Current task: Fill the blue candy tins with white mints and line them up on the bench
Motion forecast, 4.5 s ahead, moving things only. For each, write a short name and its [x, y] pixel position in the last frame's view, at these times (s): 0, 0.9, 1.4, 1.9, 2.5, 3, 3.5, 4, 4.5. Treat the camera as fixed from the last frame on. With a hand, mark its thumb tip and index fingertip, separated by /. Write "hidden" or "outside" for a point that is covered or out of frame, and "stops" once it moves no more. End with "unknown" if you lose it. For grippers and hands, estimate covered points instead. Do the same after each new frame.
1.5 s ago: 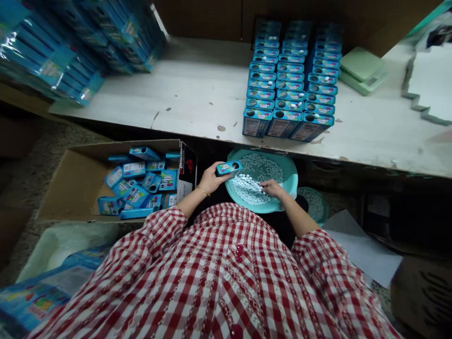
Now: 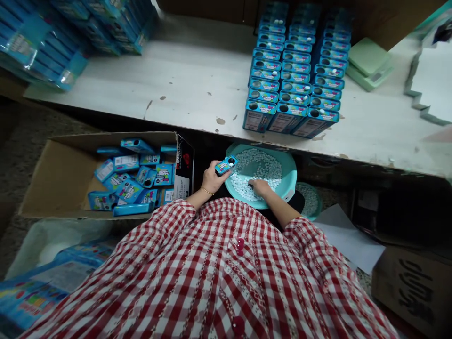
blue candy tin: [225, 166] [242, 167] [234, 164] [232, 163] [239, 167] [233, 164] [233, 164] [239, 166] [239, 166]
narrow metal scoop: [243, 177] [256, 167] [249, 174] [250, 178] [257, 167] [246, 174] [249, 171] [254, 166] [264, 168]
left hand: [230, 172]/[222, 165] [239, 173]/[243, 162] [235, 170]/[232, 160] [235, 169]/[231, 159] [239, 172]/[240, 162] [234, 171]/[231, 160] [235, 170]/[232, 160] [239, 172]/[239, 161] [239, 171]/[239, 160]
right hand: [253, 186]/[249, 186] [269, 167]/[266, 171] [261, 181]/[258, 180] [264, 185]/[258, 184] [271, 170]/[269, 171] [258, 181]/[253, 180] unknown

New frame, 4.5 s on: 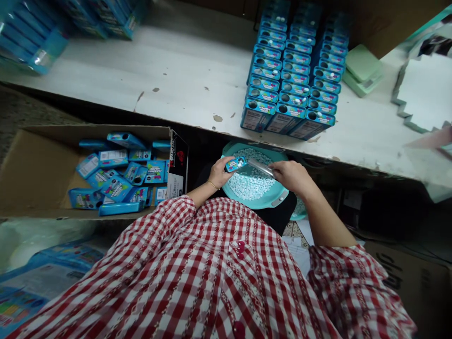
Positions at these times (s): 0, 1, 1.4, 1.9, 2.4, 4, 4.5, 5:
blue candy tin: [235, 165] [234, 168] [232, 166] [241, 171] [236, 170] hidden [221, 90] [221, 90]
narrow metal scoop: [261, 168] [247, 178] [249, 175] [256, 169] [256, 179] [258, 179] [249, 176] [304, 175]
left hand: [235, 170]/[235, 159] [239, 176]/[236, 162] [233, 174]/[232, 162] [241, 178]/[242, 165] [240, 178]/[237, 166] unknown
right hand: [274, 171]/[268, 170] [249, 191]/[248, 186] [251, 178]/[251, 180] [263, 149]/[259, 156] [269, 159]/[264, 165] [265, 192]/[265, 195] [259, 186]/[256, 189] [300, 190]/[302, 188]

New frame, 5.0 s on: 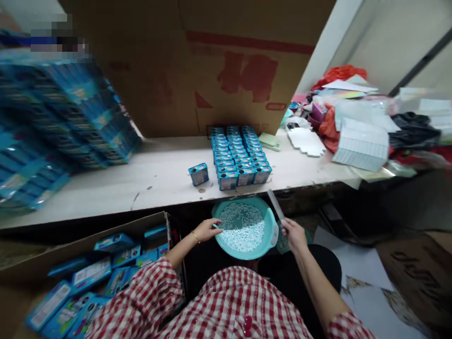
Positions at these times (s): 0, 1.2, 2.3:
narrow metal scoop: [276, 207] [279, 183] [279, 183]
teal basin of mints: [244, 227] [299, 242] [284, 160]
left hand: [223, 231]/[224, 225] [278, 214]/[270, 206] [297, 224]/[292, 223]
right hand: [280, 220]/[280, 217] [342, 266]/[339, 267] [313, 249]/[310, 249]

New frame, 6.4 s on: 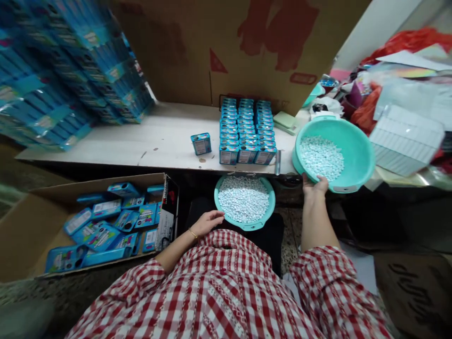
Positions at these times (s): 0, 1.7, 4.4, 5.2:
blue candy tin: [201, 143] [203, 141] [204, 133] [204, 133]
blue candy tin: hidden hidden [207, 204] [221, 192]
narrow metal scoop: [278, 162] [278, 162] [266, 206] [249, 196]
teal basin of mints: [333, 154] outside hidden hidden
left hand: [224, 219]/[225, 214] [201, 149]/[188, 139] [207, 195]/[206, 193] [223, 198]/[220, 189]
right hand: [318, 175]/[320, 167] [296, 184]/[294, 182] [272, 209]/[270, 207] unknown

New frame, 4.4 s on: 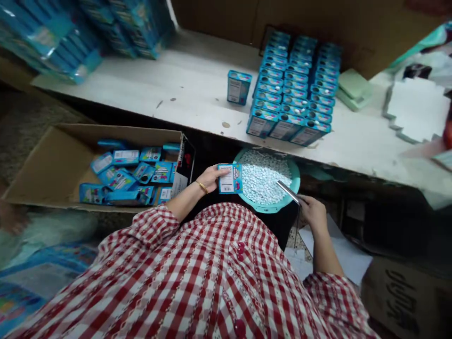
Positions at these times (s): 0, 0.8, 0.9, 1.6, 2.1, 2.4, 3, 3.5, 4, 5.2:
blue candy tin: [230, 179] [245, 168] [246, 168] [257, 169] [252, 174] [253, 171] [257, 168] [248, 168] [251, 168] [250, 172]
narrow metal scoop: [290, 192] [273, 178] [272, 176] [273, 169] [269, 181] [270, 179] [274, 171] [288, 188] [271, 177] [274, 184]
left hand: [232, 169]/[229, 166] [248, 175]/[245, 164] [248, 174]/[246, 164] [257, 175]/[261, 166] [256, 170]/[251, 163] [258, 169]/[253, 161] [260, 174]/[263, 165] [253, 168]/[250, 160] [256, 169]/[253, 160] [255, 171]/[251, 163]

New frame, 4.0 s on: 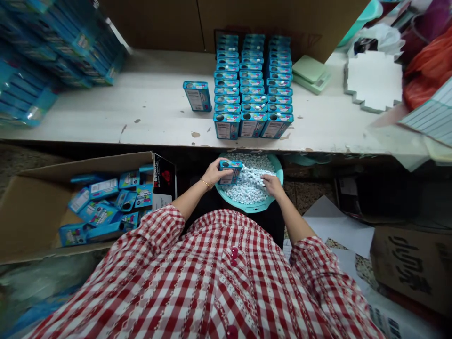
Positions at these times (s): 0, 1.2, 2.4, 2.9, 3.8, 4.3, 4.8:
blue candy tin: [230, 171] [232, 175] [237, 171] [213, 158] [200, 106] stops
narrow metal scoop: [254, 175] [258, 181] [252, 172] [271, 175] [262, 179] [262, 180] hidden
left hand: [233, 172]/[229, 163] [235, 174]/[230, 167] [238, 178]/[240, 168] [213, 163]/[207, 150] [142, 172]/[137, 169] [155, 195]/[141, 190] [152, 186]/[142, 163]
right hand: [264, 181]/[258, 179] [268, 188]/[263, 185] [265, 171]/[261, 173] [279, 182]/[277, 182] [267, 187]/[270, 184] [267, 190]/[269, 186] unknown

